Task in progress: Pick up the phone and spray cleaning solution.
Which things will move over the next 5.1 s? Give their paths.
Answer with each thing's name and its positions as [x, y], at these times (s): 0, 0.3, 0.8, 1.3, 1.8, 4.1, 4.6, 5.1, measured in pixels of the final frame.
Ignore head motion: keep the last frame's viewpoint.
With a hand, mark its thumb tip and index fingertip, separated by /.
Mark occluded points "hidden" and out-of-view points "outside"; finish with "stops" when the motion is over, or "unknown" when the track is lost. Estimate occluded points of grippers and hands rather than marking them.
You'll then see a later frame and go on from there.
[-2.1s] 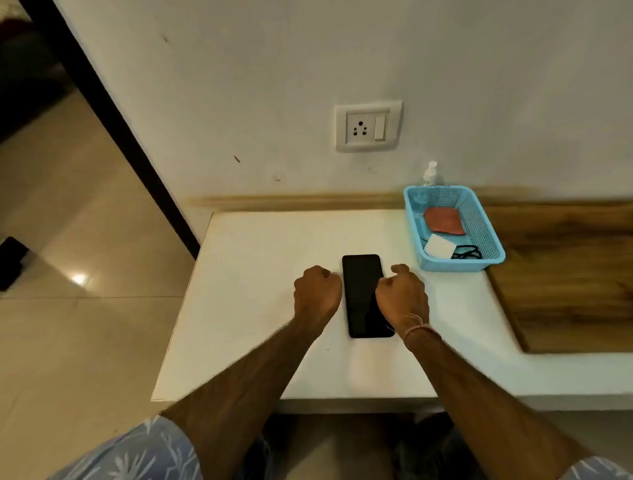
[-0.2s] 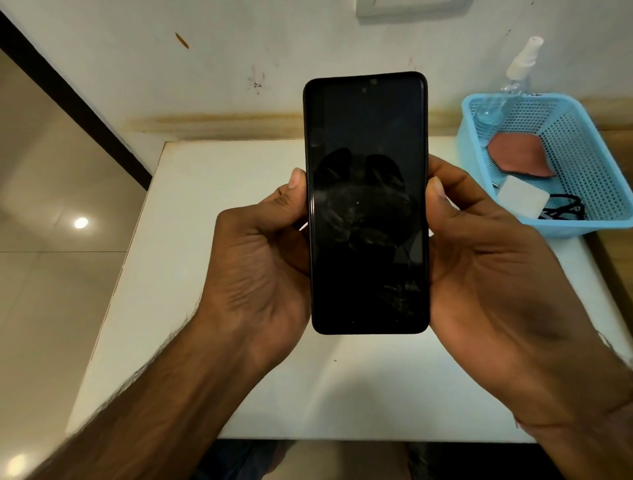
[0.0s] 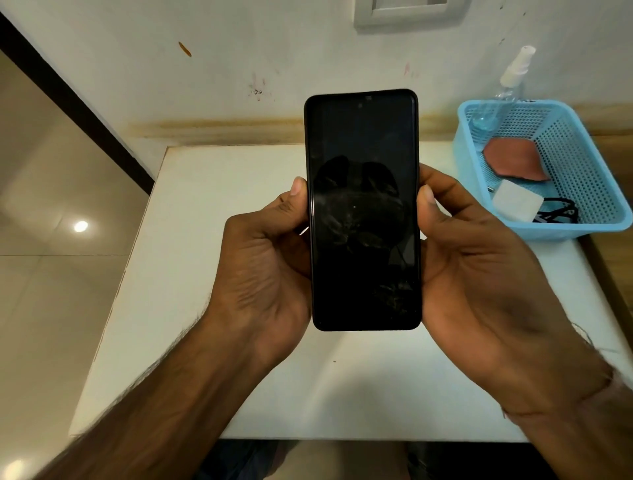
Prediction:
black smartphone: [364, 210] [361, 212] [358, 220] [354, 233] [354, 237] hidden hidden [340, 220]
clear spray bottle: [500, 99] [500, 99] [500, 99] [500, 99] [500, 99] [380, 290] [384, 243] [403, 211]
left hand: [307, 196]/[334, 191] [311, 196]/[338, 205] [312, 203]/[347, 200] [311, 216]/[351, 215] [310, 210]/[356, 215] unknown
right hand: [418, 198]/[393, 170] [409, 196]/[387, 172] [401, 203]/[385, 186] [394, 212]/[382, 196] [396, 214]/[382, 198] [385, 205]/[275, 220] [385, 194]/[350, 168] [370, 205]/[400, 115]

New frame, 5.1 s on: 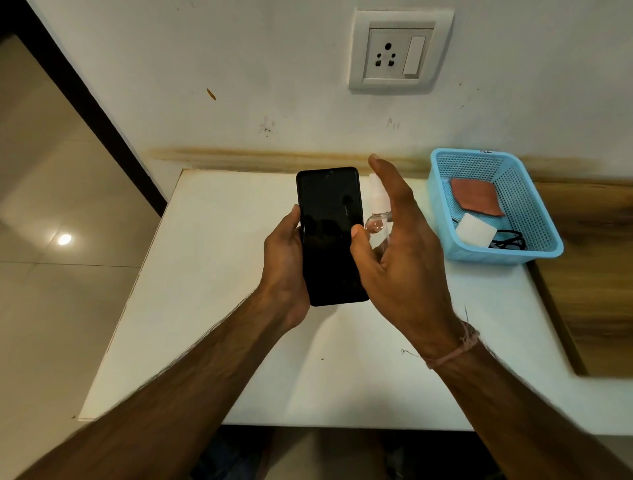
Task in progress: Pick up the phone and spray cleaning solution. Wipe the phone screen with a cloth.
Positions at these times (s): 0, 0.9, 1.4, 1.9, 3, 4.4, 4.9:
black smartphone: [332, 237] [318, 227] [312, 222] stops
clear spray bottle: [381, 230] [387, 257] [386, 269] [410, 237] [392, 182] stops
orange cleaning cloth: [477, 196] [477, 196] [477, 196] [477, 196] [477, 196] [340, 212] [313, 272]
left hand: [304, 201]/[331, 214] [280, 205]/[326, 212] [277, 201]/[322, 206] [278, 200]/[326, 206] [282, 201]/[329, 204] [275, 194]/[312, 200] unknown
right hand: [357, 224]/[380, 160] [358, 257]/[378, 201] [355, 267]/[380, 217] [381, 228]/[424, 177] [394, 163]/[435, 137] [366, 194]/[366, 185] [339, 257]/[327, 253]

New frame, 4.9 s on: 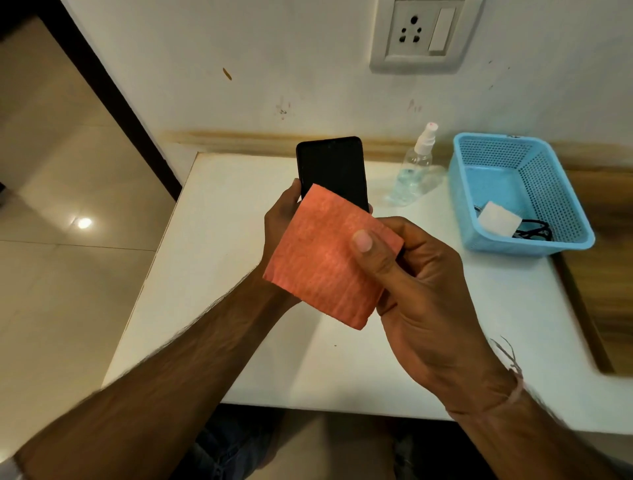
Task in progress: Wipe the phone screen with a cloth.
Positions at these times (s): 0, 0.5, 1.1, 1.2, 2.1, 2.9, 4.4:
black smartphone: [329, 206] [331, 205] [339, 213] [339, 213] [327, 202] [343, 217] [345, 217]
orange cleaning cloth: [331, 255] [347, 265] [386, 200] [363, 221] [336, 279] [340, 188] [373, 246]
right hand: [360, 241]/[346, 237] [365, 256]/[348, 236] [381, 215]/[407, 199] [370, 232]/[383, 223] [324, 308]/[329, 256] [362, 213]/[329, 174] [405, 270]/[355, 214]

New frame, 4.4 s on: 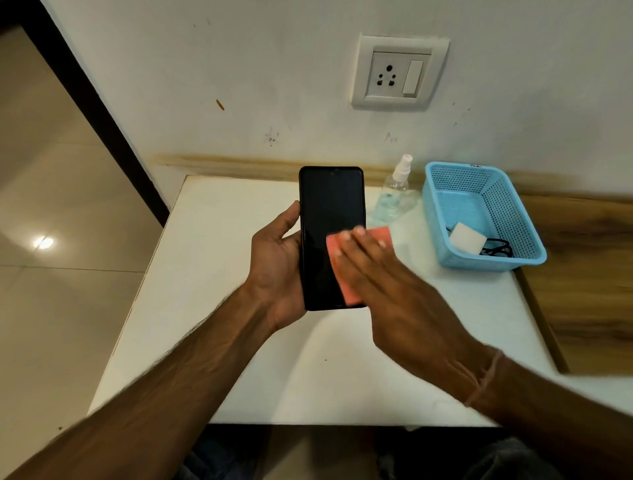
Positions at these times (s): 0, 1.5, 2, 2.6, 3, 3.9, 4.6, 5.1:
orange cleaning cloth: [360, 263] [340, 265] [352, 232] [346, 287] [346, 219] [333, 254] [330, 238] [346, 198]
right hand: [389, 285]/[343, 235] [365, 290]/[319, 249] [346, 262]/[333, 214] [371, 307]/[324, 265] [343, 247]/[324, 202] [335, 281]/[312, 235] [338, 266]/[307, 224] [344, 222]/[322, 178]

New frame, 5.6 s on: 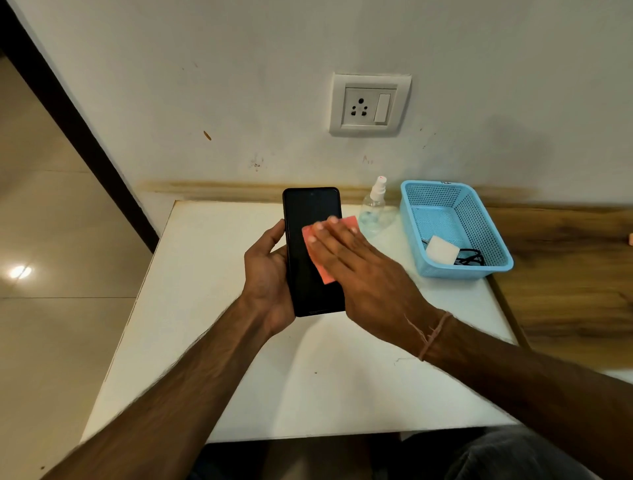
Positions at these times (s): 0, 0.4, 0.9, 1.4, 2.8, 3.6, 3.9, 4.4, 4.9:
black smartphone: [315, 251] [314, 252] [315, 253] [312, 251] [322, 257] stops
orange cleaning cloth: [334, 248] [312, 261] [329, 214] [321, 304] [320, 264] [321, 262] [322, 242] [321, 244] [316, 227]
left hand: [287, 222]/[327, 233] [285, 223]/[329, 236] [290, 223]/[325, 236] [280, 225]/[327, 241] [295, 228]/[339, 242] [294, 232]/[337, 244] [297, 232]/[338, 246] [298, 231]/[336, 245] [296, 230]/[337, 241]
right hand: [346, 265]/[317, 227] [327, 293]/[292, 252] [326, 237]/[310, 197] [344, 330]/[299, 295] [326, 269]/[303, 262] [327, 264]/[304, 252] [330, 250]/[305, 239] [327, 250]/[303, 233] [329, 240]/[303, 225]

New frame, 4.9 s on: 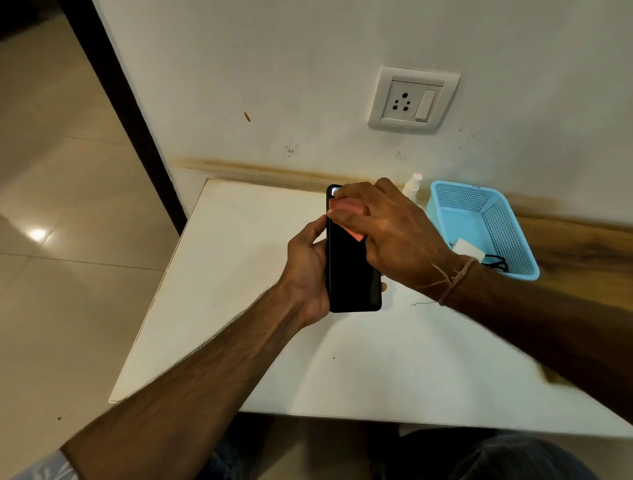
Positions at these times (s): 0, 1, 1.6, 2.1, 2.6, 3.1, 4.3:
orange cleaning cloth: [351, 216] [349, 196] [353, 284] [358, 309] [395, 298] [394, 273] [342, 207]
right hand: [362, 230]/[339, 213] [346, 198]/[332, 185] [359, 293]/[331, 271] [363, 316]/[337, 295] [397, 325]/[380, 294] [404, 288]/[377, 260] [348, 214]/[338, 195]

